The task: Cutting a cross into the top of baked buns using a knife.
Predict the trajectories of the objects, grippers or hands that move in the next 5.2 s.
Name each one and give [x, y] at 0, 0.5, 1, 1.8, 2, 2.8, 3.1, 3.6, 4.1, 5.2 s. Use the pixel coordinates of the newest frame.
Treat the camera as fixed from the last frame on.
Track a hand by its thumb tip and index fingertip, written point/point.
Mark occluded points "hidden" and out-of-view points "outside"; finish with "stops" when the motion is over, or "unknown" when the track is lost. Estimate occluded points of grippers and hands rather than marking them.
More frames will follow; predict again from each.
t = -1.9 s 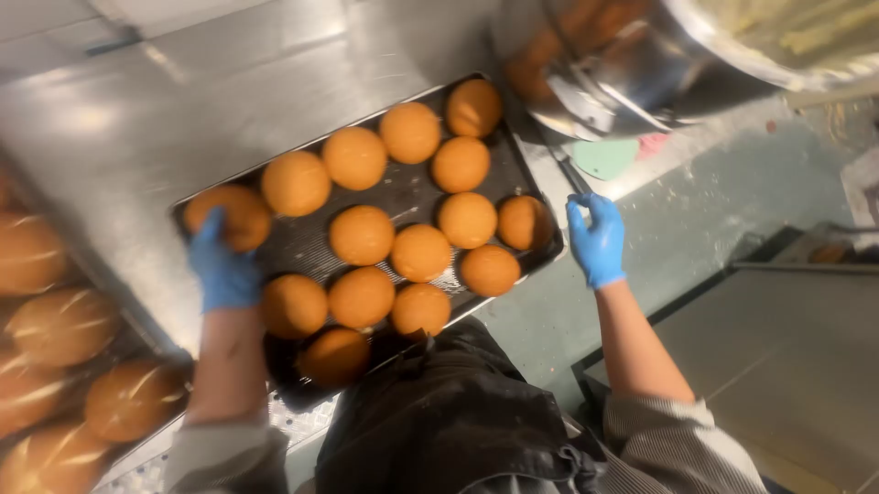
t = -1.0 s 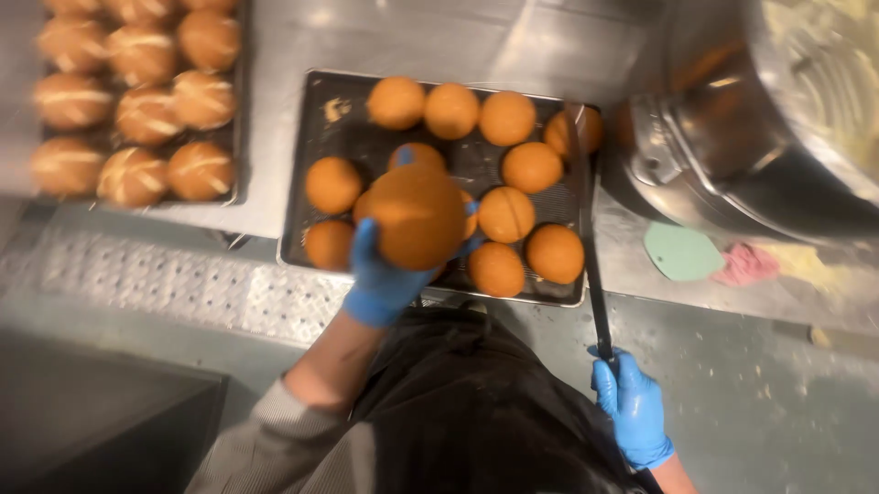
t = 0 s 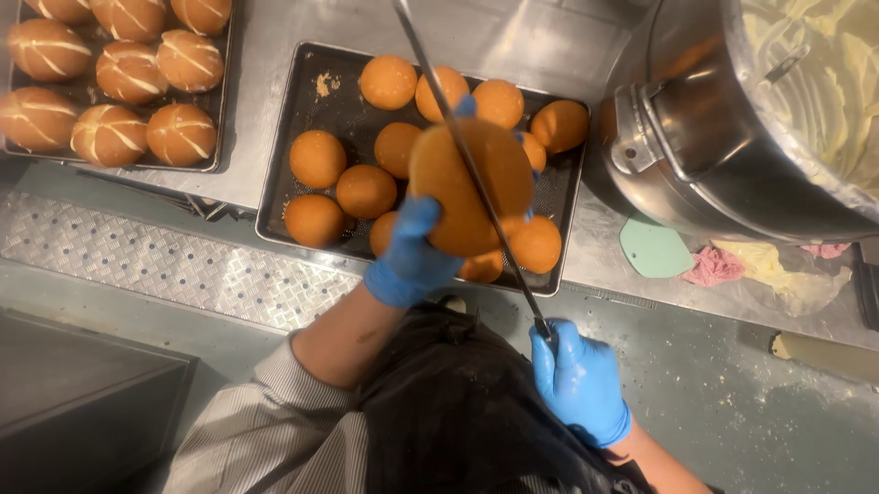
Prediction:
long serrated knife: [477, 185] [460, 160] [476, 158] [491, 174] [502, 174] [487, 187] [495, 171] [486, 165] [473, 187] [524, 184]
round baked bun: [471, 185] [488, 212] [495, 189] [466, 200] [483, 200] [473, 181] [508, 219] [503, 204] [474, 207] [521, 219]
left hand: [426, 198]/[474, 111] [457, 226]/[504, 185] [490, 228]/[469, 162] [397, 171]/[490, 156] [426, 180]/[490, 150] [425, 171]/[481, 126] [455, 206]/[511, 173] [464, 204]/[490, 159] [427, 170]/[497, 161] [457, 202]/[522, 164]
right hand: [534, 332]/[543, 324] [528, 323]/[539, 318] [540, 310]/[552, 305] [554, 340]/[563, 330] [553, 342]/[559, 330] [542, 338]/[552, 333] [537, 320]/[547, 316] [546, 307]/[560, 310] [556, 314]/[570, 308] [545, 341]/[553, 329]

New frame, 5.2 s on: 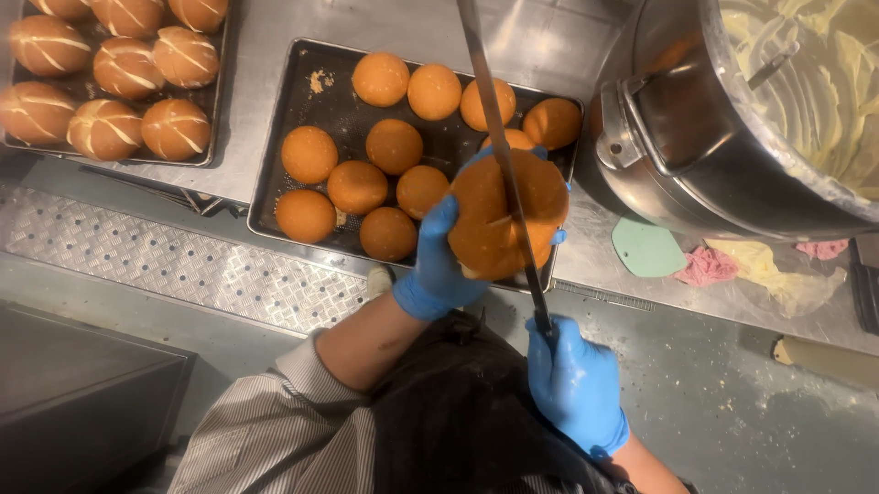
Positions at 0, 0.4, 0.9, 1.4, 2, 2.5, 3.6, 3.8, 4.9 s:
long serrated knife: [510, 178] [508, 176] [479, 141] [442, 133] [371, 77] [465, 116] [533, 129] [518, 130] [449, 193]
round baked bun: [507, 214] [512, 220] [490, 188] [470, 173] [368, 102] [356, 92] [319, 88] stops
round baked bun: [380, 80] [380, 80] [380, 80] [380, 80] [380, 80] [380, 80] [390, 106] [468, 160] [445, 213]
left hand: [439, 196]/[505, 157] [449, 201]/[513, 157] [421, 168]/[493, 134] [425, 169]/[450, 131] [317, 62]/[340, 60] [347, 43]/[350, 23] [335, 43]/[410, 49] [408, 102]/[496, 105] [402, 233]/[470, 137]
right hand: [534, 337]/[542, 325] [532, 325]/[539, 317] [514, 313]/[520, 301] [504, 272]/[517, 267] [422, 184]/[437, 178] [473, 228]/[487, 226] [509, 287]/[510, 275] [524, 308]/[524, 290] [528, 372]/[531, 358]

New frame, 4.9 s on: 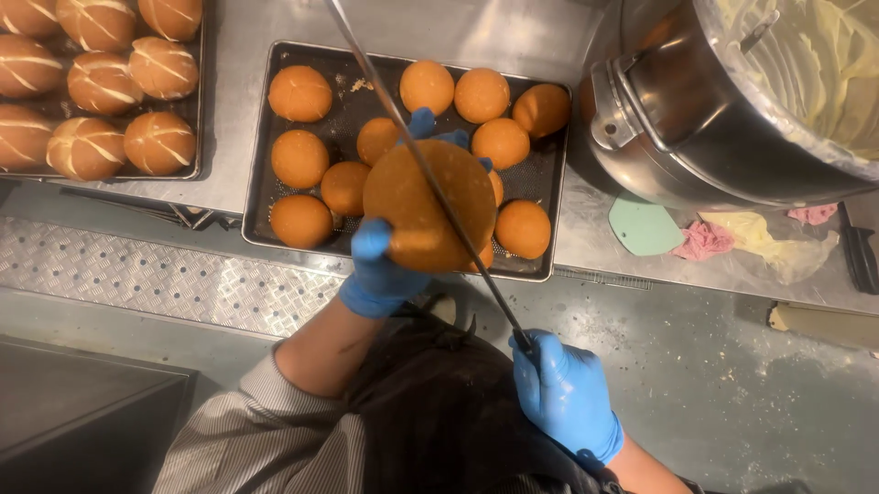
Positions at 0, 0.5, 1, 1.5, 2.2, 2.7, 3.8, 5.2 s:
long serrated knife: [434, 185] [474, 174] [467, 162] [472, 174] [454, 173] [440, 193] [486, 179] [456, 145]
round baked bun: [429, 204] [477, 217] [487, 220] [483, 203] [481, 213] [459, 221] [489, 230] [477, 197]
left hand: [384, 226]/[448, 129] [423, 232]/[483, 156] [433, 227]/[492, 186] [461, 238]/[458, 169] [451, 252]/[462, 198] [412, 174]/[480, 170] [441, 218]/[490, 168] [450, 192]/[477, 147]
right hand: [521, 352]/[523, 339] [526, 346]/[525, 333] [509, 320]/[515, 311] [527, 325]/[529, 314] [528, 323]/[536, 314] [543, 322]/[554, 312] [531, 333]/[536, 321] [518, 305]/[530, 303]

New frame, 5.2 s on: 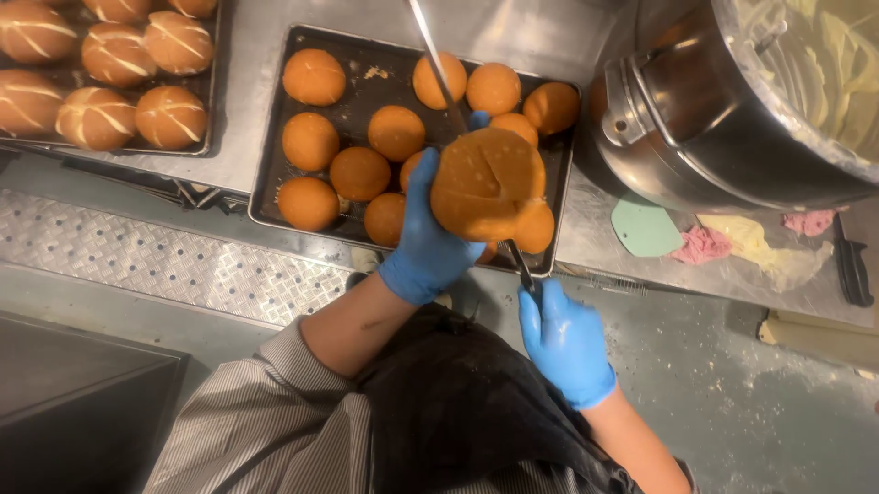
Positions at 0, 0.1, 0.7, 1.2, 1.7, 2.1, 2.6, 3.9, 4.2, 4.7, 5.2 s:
long serrated knife: [467, 134] [470, 163] [461, 163] [484, 164] [483, 158] [477, 170] [465, 171] [409, 99] [409, 102] [542, 115] [565, 142]
round baked bun: [488, 185] [477, 186] [496, 213] [467, 183] [479, 191] [483, 198] [461, 167] [428, 132] [393, 89] [407, 87] [364, 75]
round baked bun: [438, 81] [438, 81] [438, 81] [438, 81] [438, 81] [438, 81] [438, 81] [438, 81] [438, 81] [438, 81] [464, 80]
left hand: [464, 176]/[490, 134] [430, 167]/[486, 148] [429, 189]/[483, 169] [407, 158]/[471, 140] [429, 172]/[486, 137] [432, 180]/[486, 145] [394, 146]/[461, 103] [399, 124]/[409, 107] [375, 69]/[367, 59] [420, 64]/[419, 54] [481, 69]/[460, 66]
right hand: [523, 295]/[535, 293] [524, 313]/[537, 313] [532, 302]/[543, 296] [530, 318]/[534, 303] [532, 313]/[541, 304] [525, 315]/[533, 309] [523, 321]/[532, 315] [456, 240]/[464, 246] [450, 195]/[466, 196] [524, 220]/[536, 225] [526, 250]/[541, 259]

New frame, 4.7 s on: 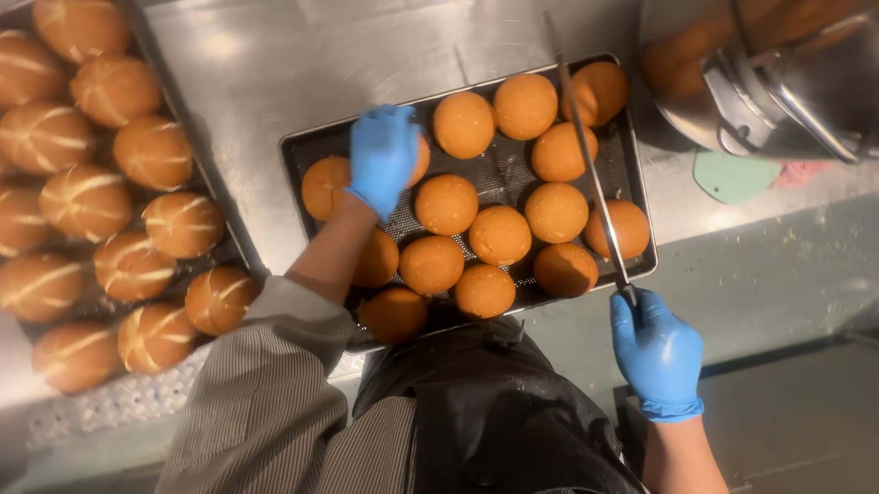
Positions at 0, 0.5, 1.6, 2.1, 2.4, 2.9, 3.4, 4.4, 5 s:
long serrated knife: [591, 167] [627, 192] [602, 272] [603, 273] [635, 265] [584, 270] [569, 259] [597, 301] [578, 289]
round baked bun: [409, 155] [360, 162] stops
round baked bun: [464, 123] [469, 125] [586, 355] [620, 340] [642, 331] [653, 367] [662, 379] [604, 354] [609, 363]
left hand: [417, 131]/[409, 116] [487, 112]/[456, 106] [498, 366]/[581, 275] [555, 361]/[616, 275] [610, 364]/[634, 281] [624, 411]/[636, 270] [625, 424]/[639, 305] [526, 354]/[604, 308] [575, 391]/[596, 291]
right hand: [617, 298]/[628, 295] [632, 331]/[646, 329] [677, 409]/[670, 395] [679, 403]/[676, 388] [687, 400]/[684, 384] [675, 406]/[674, 394] [655, 398]/[654, 388] [689, 418]/[690, 405] [674, 408]/[676, 398]

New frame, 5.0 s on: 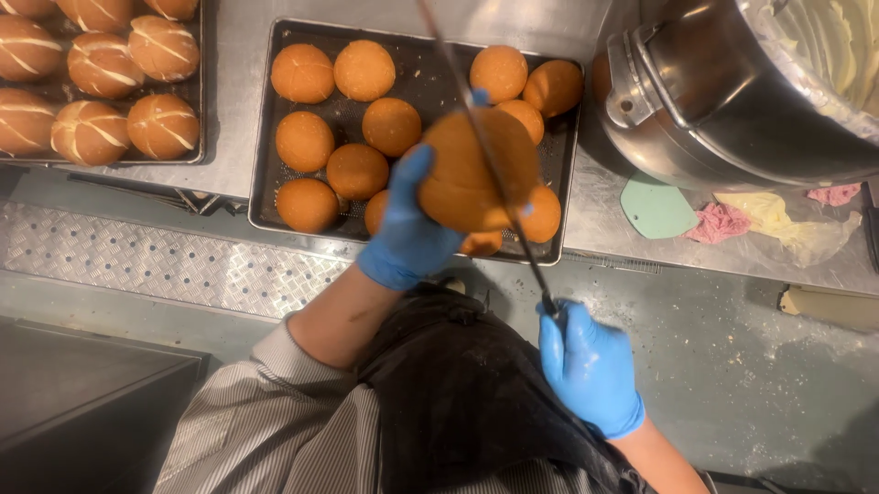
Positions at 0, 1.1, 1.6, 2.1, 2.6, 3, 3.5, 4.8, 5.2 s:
long serrated knife: [490, 162] [493, 131] [478, 140] [526, 158] [510, 158] [507, 160] [496, 166] [440, 46] [418, 24]
round baked bun: [477, 170] [515, 195] [507, 199] [466, 167] [490, 176] [496, 168] [504, 182] [451, 79] [431, 54]
left hand: [428, 151]/[490, 116] [477, 179]/[527, 148] [470, 191]/[507, 146] [410, 137]/[487, 128] [434, 148]/[499, 139] [439, 148]/[495, 125] [445, 160]/[505, 135] [424, 72]/[449, 58] [411, 32]/[417, 21]
right hand: [547, 316]/[551, 304] [534, 285]/[542, 278] [547, 297]/[554, 292] [556, 319]/[566, 303] [537, 312]/[542, 299] [537, 320]/[543, 307] [532, 320]/[541, 308] [460, 185]/[470, 187] [434, 129]/[452, 135]

